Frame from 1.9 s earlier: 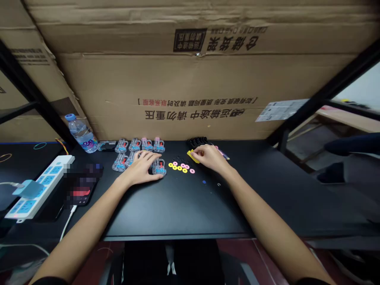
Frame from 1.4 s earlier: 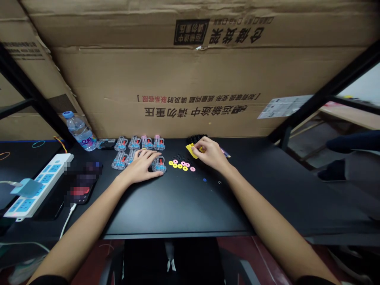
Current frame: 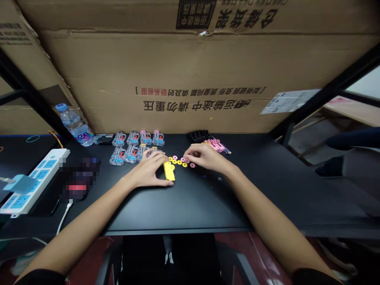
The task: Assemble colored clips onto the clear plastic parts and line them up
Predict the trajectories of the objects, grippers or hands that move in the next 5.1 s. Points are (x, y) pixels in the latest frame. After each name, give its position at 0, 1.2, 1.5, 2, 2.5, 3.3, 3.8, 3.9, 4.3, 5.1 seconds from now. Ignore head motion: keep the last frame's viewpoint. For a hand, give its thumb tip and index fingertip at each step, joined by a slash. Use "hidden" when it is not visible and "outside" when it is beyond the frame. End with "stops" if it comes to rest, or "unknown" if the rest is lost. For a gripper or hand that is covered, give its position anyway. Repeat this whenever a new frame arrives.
small yellow ring: (185, 165) (173, 162) (171, 162) (172, 162) hidden hidden hidden hidden hidden hidden
left hand: (172, 186)/(172, 164) (172, 179)/(170, 160) (171, 180)/(169, 161) (170, 178)/(171, 159) (167, 176)/(171, 157) (169, 181)/(173, 161) (170, 181)/(174, 162) (169, 179)/(174, 162) (171, 180)/(176, 169) (172, 182)/(170, 173)
right hand: (183, 157)/(185, 160) (172, 166)/(172, 163) (170, 165)/(171, 163) (170, 165)/(172, 161) (182, 155)/(182, 157) (180, 165)/(178, 164) (177, 169)/(172, 165) (177, 169)/(173, 168) (175, 170)/(176, 173) (180, 168)/(178, 167)

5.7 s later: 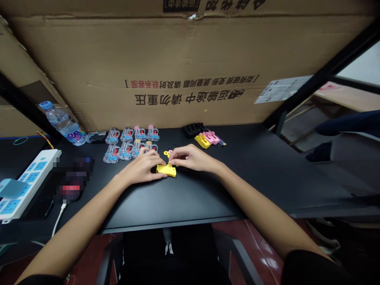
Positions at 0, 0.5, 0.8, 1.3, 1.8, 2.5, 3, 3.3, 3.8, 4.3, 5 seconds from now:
yellow plastic clip: (167, 170) (167, 171) (166, 171) (166, 170) (172, 166) (174, 164) (176, 158) (181, 148) (172, 148) (170, 148) (166, 152)
clear plastic toy body: hidden hidden hidden hidden (152, 156) (153, 158) (157, 154) (158, 151) (154, 147) stops
left hand: (167, 176)/(166, 168) (167, 177)/(166, 169) (167, 176)/(166, 169) (167, 176)/(165, 168) (159, 157)/(160, 154) (159, 168)/(157, 145) (162, 169)/(160, 145) (167, 166)/(158, 143) (158, 152)/(159, 140) stops
right hand: (171, 164)/(169, 164) (170, 168)/(170, 169) (170, 167)/(167, 165) (167, 168)/(166, 163) (174, 164)/(170, 164) (175, 170)/(165, 165) (171, 164)/(171, 163) (174, 150)/(169, 149) (169, 150)/(170, 142) (169, 149)/(167, 144) (163, 155)/(164, 158)

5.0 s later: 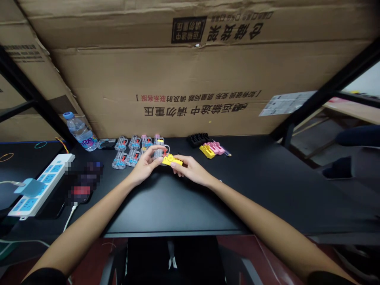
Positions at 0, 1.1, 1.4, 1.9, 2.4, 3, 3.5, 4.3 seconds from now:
yellow plastic clip: (172, 161) (172, 160) (173, 157) (175, 159) (172, 154) (172, 154) (172, 152) (168, 150)
clear plastic toy body: (161, 154) (161, 153) (163, 147) (168, 154) (166, 155) (166, 149) (165, 148) (161, 146)
left hand: (164, 158)/(165, 149) (164, 158)/(164, 144) (163, 154)/(155, 136) (164, 157)/(167, 145) (163, 154)/(164, 146) (169, 161)/(163, 165) stops
right hand: (170, 163)/(170, 166) (171, 161)/(171, 162) (172, 158)/(171, 160) (173, 157)/(177, 165) (177, 158)/(173, 145) (170, 160)/(167, 158) (172, 157)/(170, 159) (172, 157)/(170, 154)

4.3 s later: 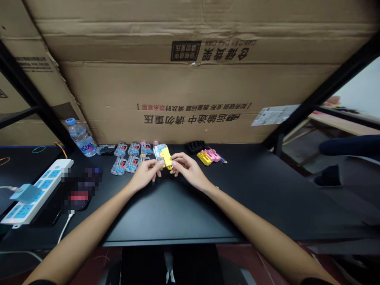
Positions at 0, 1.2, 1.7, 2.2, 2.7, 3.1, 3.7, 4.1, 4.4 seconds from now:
yellow plastic clip: (167, 157) (181, 148) stops
clear plastic toy body: (160, 153) (177, 148) stops
clear plastic toy body: (141, 160) (147, 166) (155, 169) (155, 171) (156, 171) (157, 171) (158, 172) (162, 172) (162, 172)
left hand: (165, 162)/(161, 172) (146, 162)/(146, 161) (156, 165)/(154, 157) (161, 184)/(159, 161) (162, 181)/(158, 162) (164, 182)/(160, 161) (163, 176)/(159, 162) (166, 173)/(159, 161) (166, 171)/(160, 163)
right hand: (171, 164)/(168, 161) (181, 157)/(178, 156) (172, 172)/(168, 171) (174, 169)/(170, 168) (173, 174)/(170, 173) (172, 174)/(170, 174) (171, 177)/(170, 176) (171, 174)/(172, 175) (168, 172)/(168, 172)

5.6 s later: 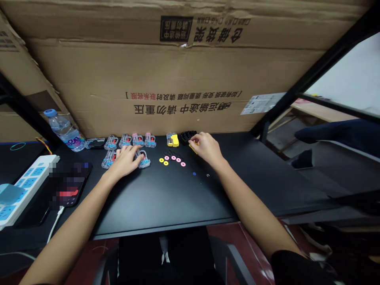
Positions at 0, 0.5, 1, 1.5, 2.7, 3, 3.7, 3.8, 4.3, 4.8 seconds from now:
yellow plastic clip: (193, 146) (178, 148) (157, 166) (158, 168) (159, 169) (157, 167) (155, 166) stops
clear plastic toy body: (142, 160) (136, 153) stops
left hand: (143, 155)/(143, 148) (146, 153)/(149, 148) (161, 176)/(160, 159) (163, 179)/(161, 161) (163, 181)/(161, 162) (161, 177)/(159, 159) (160, 176)/(158, 158) (161, 176)/(158, 158) (157, 167)/(161, 156) (151, 160)/(157, 161)
right hand: (190, 141)/(190, 143) (177, 146)/(178, 150) (165, 157)/(165, 160) (166, 166)/(165, 166) (158, 165)/(161, 160) (164, 157)/(160, 157) (162, 156)/(159, 158) (161, 158)/(158, 159) (165, 152)/(162, 151) (163, 158)/(160, 157)

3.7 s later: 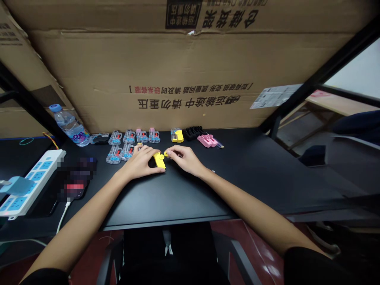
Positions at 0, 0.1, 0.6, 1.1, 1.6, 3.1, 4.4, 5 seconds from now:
left hand: (164, 171)/(162, 154) (165, 172)/(162, 154) (162, 162)/(166, 151) (155, 155)/(161, 156) (153, 156)/(161, 159) (157, 158)/(163, 159) (165, 169)/(162, 168) (164, 164)/(161, 165)
right hand: (166, 152)/(163, 154) (165, 153)/(162, 155) (169, 147)/(167, 146) (167, 154)/(164, 152) (164, 156)/(163, 155) (163, 159)/(165, 155) (190, 134)/(187, 135) (204, 135)/(203, 136)

